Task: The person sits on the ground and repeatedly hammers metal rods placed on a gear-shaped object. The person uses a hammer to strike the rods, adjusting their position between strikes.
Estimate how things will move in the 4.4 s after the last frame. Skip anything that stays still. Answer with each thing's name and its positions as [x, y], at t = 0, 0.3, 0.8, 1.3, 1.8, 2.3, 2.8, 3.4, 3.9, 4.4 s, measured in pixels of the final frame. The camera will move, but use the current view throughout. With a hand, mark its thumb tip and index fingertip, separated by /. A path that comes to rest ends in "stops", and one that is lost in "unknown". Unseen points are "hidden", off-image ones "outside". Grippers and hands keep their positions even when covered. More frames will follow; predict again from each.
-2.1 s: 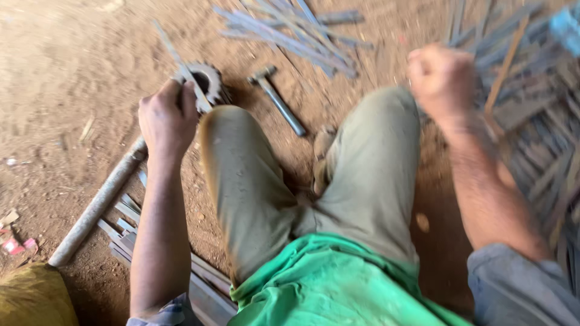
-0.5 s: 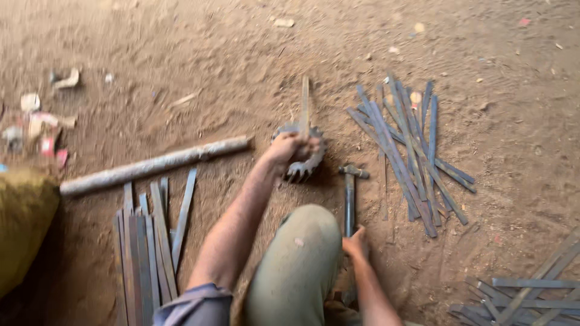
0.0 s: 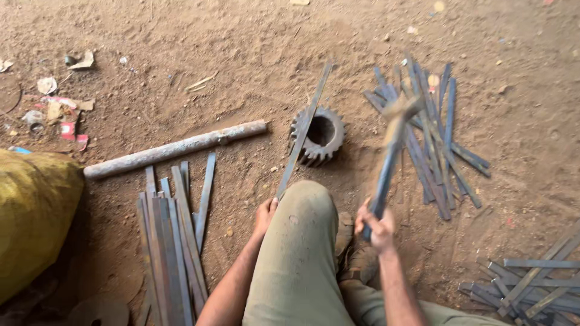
ball-peen hammer: [388, 163] [432, 138] [446, 97] [366, 128] [388, 204] [386, 200] [384, 202] [380, 200] [381, 173] [349, 155]
gray flat metal strip: [305, 129] [308, 130] [302, 145] [294, 159] [351, 32] [326, 116] [315, 136] [347, 92] [327, 109] [316, 143]
left hand: [274, 198]/[276, 201] [277, 223]/[281, 225] [262, 243]/[265, 249] [247, 265]/[253, 275] [301, 129]/[286, 118] [305, 158]/[302, 157] [291, 192]/[291, 203] [341, 102]/[355, 108] [295, 173]/[293, 174] [289, 204]/[281, 206]
right hand: [362, 208]/[362, 206] [378, 196]/[375, 188] [384, 170]/[395, 159] [357, 180]/[360, 181] [369, 223]/[376, 228] [365, 226]/[373, 230] [366, 228]/[380, 229] [365, 224]/[371, 231] [366, 204]/[370, 210] [345, 192]/[353, 192]

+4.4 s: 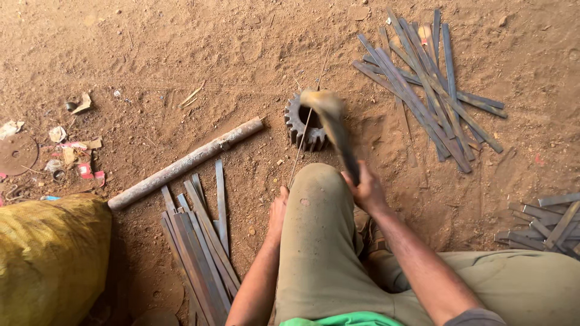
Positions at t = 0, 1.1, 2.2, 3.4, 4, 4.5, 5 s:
ball-peen hammer: [335, 134] [375, 132] [384, 164] [339, 69] [362, 74] [327, 114] [393, 169]
gray flat metal strip: [305, 131] [288, 150] [320, 80] [287, 142] [284, 182] [280, 182] [299, 114]
left hand: [295, 197]/[289, 200] [275, 227]/[272, 221] [315, 91]/[332, 100] [278, 212]/[284, 221] [272, 258]/[276, 272] [267, 263]/[272, 276] [300, 149]/[305, 160]
right hand: [343, 171]/[352, 169] [373, 170]/[378, 170] [374, 188]/[377, 192] [357, 135]/[370, 112] [366, 136]/[377, 112] [347, 149]/[350, 131] [396, 188]/[399, 183]

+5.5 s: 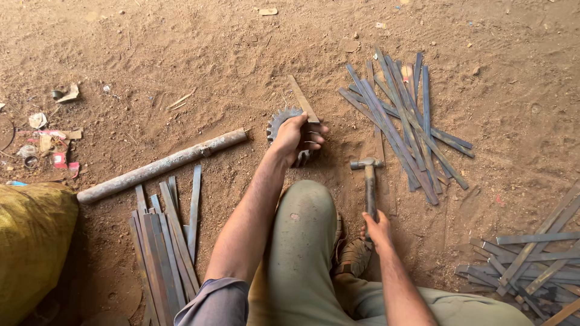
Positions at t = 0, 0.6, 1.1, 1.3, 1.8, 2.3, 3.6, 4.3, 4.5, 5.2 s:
ball-peen hammer: [371, 193] [351, 162] [314, 154] [346, 125] [320, 139] [358, 191] [335, 161] [348, 183] stops
gray flat metal strip: [304, 100] [287, 113] [291, 134] [288, 146] [280, 169] [309, 119] hidden hidden hidden hidden
rusty brown flat metal strip: hidden hidden hidden hidden hidden hidden [162, 295] [175, 262] [235, 201] [298, 127]
left hand: [303, 112]/[321, 121] [274, 174]/[278, 184] [272, 184]/[272, 196] [278, 202]/[267, 202] [265, 245]/[256, 240] [294, 173]/[283, 174] outside [190, 314]/[182, 321] [242, 226]/[238, 230] [293, 181]/[289, 195]
right hand: [366, 215]/[371, 211] [346, 206]/[357, 198] [331, 199]/[341, 190] [346, 180]/[353, 175] [328, 183]/[337, 177] [349, 223]/[357, 219] [331, 224]/[342, 215] [335, 229]/[350, 215] [337, 230]/[349, 222] [332, 231]/[346, 227]

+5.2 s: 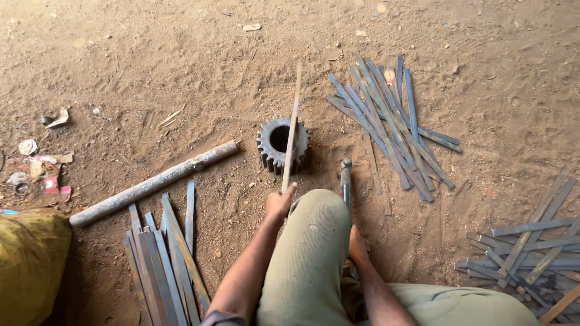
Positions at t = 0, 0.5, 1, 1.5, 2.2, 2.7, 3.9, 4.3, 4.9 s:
ball-peen hammer: [346, 186] [348, 195] [348, 152] [321, 139] [324, 135] [306, 159] [359, 197] [337, 156] [315, 149]
rusty brown flat metal strip: [293, 131] [293, 116] [283, 148] [283, 159] [278, 167] [277, 165] [296, 118] [288, 113] [288, 113]
left hand: [292, 184]/[288, 198] [292, 130]/[305, 135] [270, 213]/[271, 220] [265, 226]/[266, 232] [268, 247]/[264, 244] [263, 240]/[266, 242] [293, 134]/[308, 142] [279, 169]/[282, 178] [282, 170]/[285, 178]
right hand: [334, 231]/[347, 227] [337, 226]/[352, 225] [338, 204]/[339, 199] [325, 189]/[328, 195] [330, 195]/[329, 195] [319, 201]/[320, 203] [345, 216]/[348, 220] [335, 209]/[340, 199] [329, 201]/[342, 180]

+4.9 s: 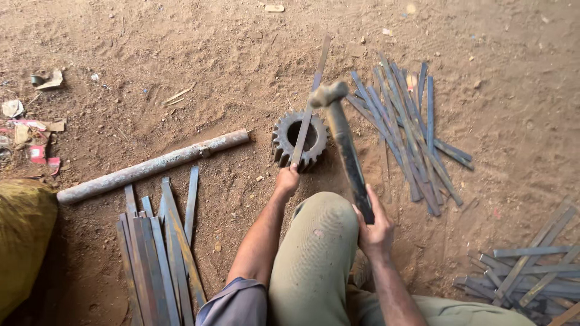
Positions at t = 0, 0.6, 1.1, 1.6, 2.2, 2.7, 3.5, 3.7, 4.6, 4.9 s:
ball-peen hammer: [345, 149] [351, 164] [372, 201] [367, 202] [361, 157] [364, 143] [345, 131] [338, 146] [376, 191] [367, 193]
rusty brown flat metal strip: [310, 104] [310, 120] [321, 118] [333, 105] [313, 111] [315, 124] [298, 163] [299, 161] [354, 110] [338, 120]
left hand: [296, 164]/[296, 172] [289, 181]/[287, 194] [312, 140]/[323, 152] [329, 112]/[345, 124] [299, 173]/[300, 184] [303, 197]/[307, 197] [276, 262]/[283, 264] [275, 263]/[283, 261] [349, 117]/[368, 129] [333, 133]/[341, 139]
right hand: [354, 206]/[371, 186] [349, 214]/[363, 196] [359, 225]/[371, 216] [363, 214]/[358, 218] [355, 207]/[372, 194] [363, 197]/[364, 193] [352, 189]/[360, 175] [346, 186]/[353, 175] [362, 222]/[380, 212] [356, 220]/[358, 222]

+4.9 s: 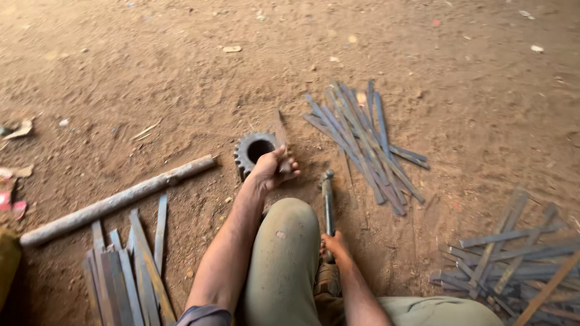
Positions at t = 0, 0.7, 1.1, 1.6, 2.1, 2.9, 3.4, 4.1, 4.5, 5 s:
ball-peen hammer: [328, 205] [371, 188] [297, 150] [326, 121] [332, 189] [334, 208] [334, 208] [333, 207] [319, 166] [300, 156]
rusty brown flat metal strip: [283, 138] [267, 153] [260, 165] [251, 192] [245, 181] [261, 141] [276, 134] [262, 140] [260, 171] [259, 179]
left hand: [281, 149]/[288, 154] [249, 214]/[244, 224] [244, 237]/[241, 244] [231, 265]/[228, 274] [232, 241]/[233, 245] [258, 175]/[262, 177] [271, 145]/[288, 148] [249, 180]/[254, 180] [244, 239]/[247, 249] [245, 252]/[248, 257]
right hand: [321, 232]/[324, 233] [318, 193]/[321, 192] [298, 197]/[302, 195] [305, 175]/[306, 173] [319, 223]/[327, 226] [322, 238]/[334, 238] [323, 235]/[334, 244] [324, 236]/[330, 242] [313, 209]/[318, 207] [303, 200]/[307, 199]

